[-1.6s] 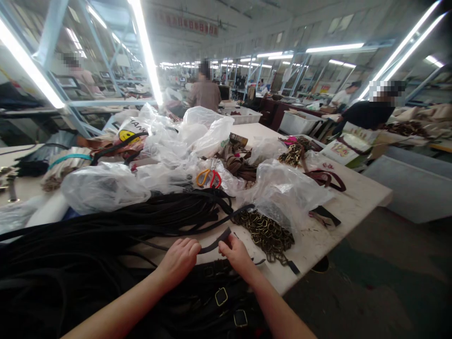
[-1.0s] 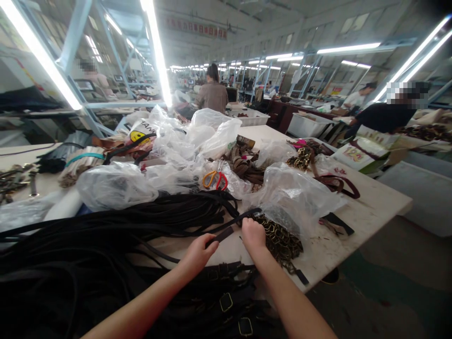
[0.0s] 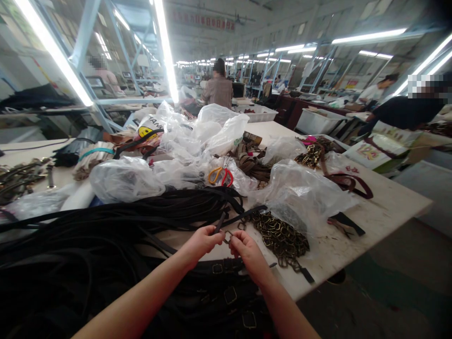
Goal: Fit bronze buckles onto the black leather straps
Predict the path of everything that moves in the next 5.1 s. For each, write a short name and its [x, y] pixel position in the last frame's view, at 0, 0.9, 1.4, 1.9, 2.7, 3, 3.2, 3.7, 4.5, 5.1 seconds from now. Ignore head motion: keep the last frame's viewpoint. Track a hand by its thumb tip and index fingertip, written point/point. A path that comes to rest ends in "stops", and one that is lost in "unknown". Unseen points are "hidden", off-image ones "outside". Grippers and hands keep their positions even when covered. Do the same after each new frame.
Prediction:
black leather strap: [218, 226] [219, 232] [229, 229] [228, 238] [215, 238] [214, 237] [217, 243] [209, 256] [204, 262] [204, 262]
bronze buckle: [228, 236] [230, 233] [240, 228] [229, 239] [219, 239] [221, 238] [224, 238] [226, 254] stops
left hand: [225, 234]/[223, 238] [227, 236]/[226, 243] [225, 227]/[224, 238] [226, 233]/[229, 231] [215, 238]/[216, 237] [220, 241]/[219, 237] [223, 248]/[223, 240] [197, 253]/[194, 254] [193, 233]/[201, 226] [191, 235]/[196, 234]
right hand: [231, 237]/[232, 240] [234, 235]/[230, 226] [243, 229]/[243, 224] [233, 239]/[232, 238] [220, 237]/[222, 241] [223, 237]/[221, 241] [226, 240]/[228, 236] [245, 246]/[241, 241] [221, 257]/[220, 260] [242, 233]/[242, 232]

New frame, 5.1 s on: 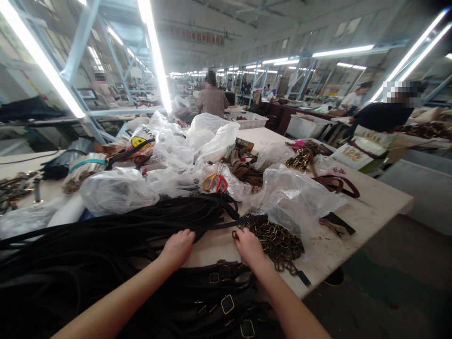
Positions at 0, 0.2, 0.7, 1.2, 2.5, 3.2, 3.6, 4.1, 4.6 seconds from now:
black leather strap: [196, 235] [208, 241] [219, 238] [213, 237] [217, 237] stops
bronze buckle: [235, 234] [234, 238] [235, 241] [224, 250] [231, 241] [228, 251] [231, 247] [230, 245] [228, 249]
left hand: [187, 243]/[192, 242] [198, 254]/[202, 249] [220, 238]/[223, 246] [224, 246]/[222, 250] [230, 248]/[225, 251] [225, 251]/[222, 254] [230, 250]/[226, 254] [229, 253]/[224, 252] [228, 250]/[223, 249]
right hand: [238, 237]/[238, 237] [237, 240]/[238, 239] [236, 241]/[240, 245] [225, 251]/[225, 254] [233, 243]/[232, 236] [228, 254]/[224, 250] [231, 250]/[228, 240] [232, 246]/[230, 240] [229, 249]/[226, 247]

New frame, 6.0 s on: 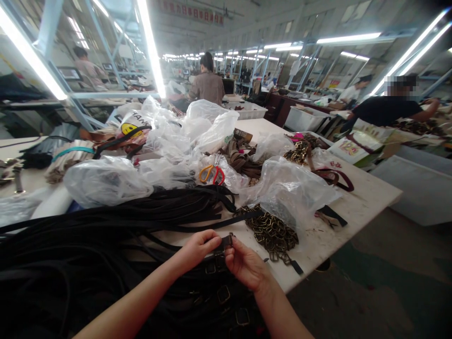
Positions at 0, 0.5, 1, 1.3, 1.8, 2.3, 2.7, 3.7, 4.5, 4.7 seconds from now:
black leather strap: [221, 246] [216, 241] [209, 237] [212, 237] [211, 239] [216, 252] [203, 254] hidden hidden hidden
bronze buckle: [230, 239] [226, 243] [215, 237] [215, 236] [217, 238] [226, 254] [216, 252] hidden hidden hidden
black leather strap: hidden hidden hidden hidden hidden hidden hidden [226, 244] [222, 231] [218, 225]
bronze buckle: hidden hidden hidden hidden hidden hidden hidden hidden [248, 222] [234, 230]
left hand: [221, 239]/[219, 246] [222, 245]/[225, 241] [210, 237]/[211, 235] [210, 235]/[210, 238] [216, 245]/[216, 235] [214, 259]/[215, 242] [196, 262]/[194, 264] [219, 247]/[217, 240] [216, 236]/[214, 243] [215, 230]/[214, 236]
right hand: [231, 240]/[231, 238] [221, 240]/[222, 239] [213, 240]/[217, 241] [213, 241]/[217, 241] [220, 239]/[222, 237] [239, 248]/[236, 241] [221, 251]/[218, 247] [233, 245]/[231, 240] [252, 224]/[252, 227] [238, 229]/[236, 233]

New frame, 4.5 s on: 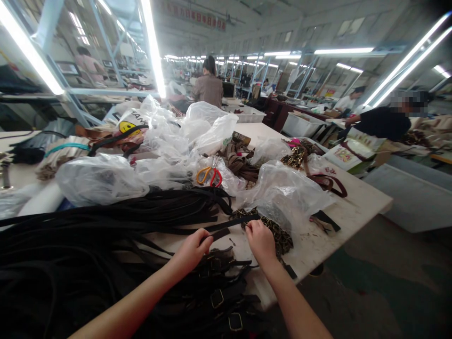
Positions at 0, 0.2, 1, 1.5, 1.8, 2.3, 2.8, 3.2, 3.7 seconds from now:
black leather strap: [218, 234] [214, 227] [206, 238] [215, 242] [217, 248] [213, 243] [207, 237] [203, 239] [205, 248]
bronze buckle: [244, 225] [230, 233] [215, 246] [225, 238] [214, 250] [213, 250] [205, 245] [205, 242] [213, 241]
left hand: [212, 238]/[210, 246] [211, 233]/[209, 238] [211, 245]/[210, 245] [210, 243]/[208, 251] [211, 244]/[213, 247] [211, 242]/[212, 249] [203, 237]/[202, 238] [201, 242]/[197, 247] [213, 253]/[210, 245]
right hand: [248, 228]/[248, 230] [234, 232]/[232, 236] [219, 242]/[215, 246] [228, 238]/[231, 236] [219, 248]/[217, 246] [211, 244]/[214, 244] [206, 242]/[208, 241] [205, 242]/[210, 244] [214, 244]/[216, 238]

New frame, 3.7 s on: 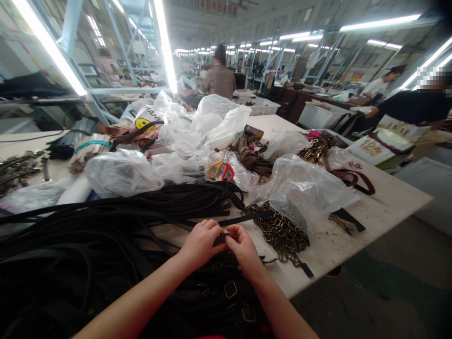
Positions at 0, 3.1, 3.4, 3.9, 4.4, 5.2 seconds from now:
black leather strap: hidden [219, 249] [224, 229] [222, 229] [221, 229] [225, 236]
bronze buckle: hidden hidden hidden [239, 217] [235, 226] [234, 232]
left hand: [226, 245]/[223, 238] [205, 246]/[208, 240] [220, 233]/[217, 245] [218, 232]/[216, 240] [216, 232]/[217, 237] [222, 237]/[220, 244]
right hand: [227, 237]/[229, 231] [205, 249]/[194, 267] [234, 235]/[231, 238] [243, 222]/[241, 223] [236, 224]/[240, 226] [233, 229]/[234, 229]

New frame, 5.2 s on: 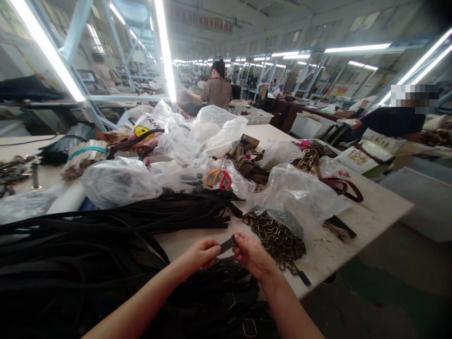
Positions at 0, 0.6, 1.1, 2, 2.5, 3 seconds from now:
black leather strap: [226, 246] [228, 248] [220, 242] [226, 247] [211, 253] [204, 269]
bronze buckle: [234, 241] [227, 254] [223, 244] [223, 248] [230, 253] hidden
left hand: [223, 247]/[220, 254] [224, 247]/[229, 247] [218, 240]/[216, 243] [224, 254]/[224, 246] [196, 252]/[195, 252] [192, 234]/[196, 232]
right hand: [234, 239]/[235, 238] [224, 250]/[223, 249] [225, 243]/[227, 245] [235, 247]/[237, 239] [239, 242]/[234, 238] [223, 261]/[221, 265]

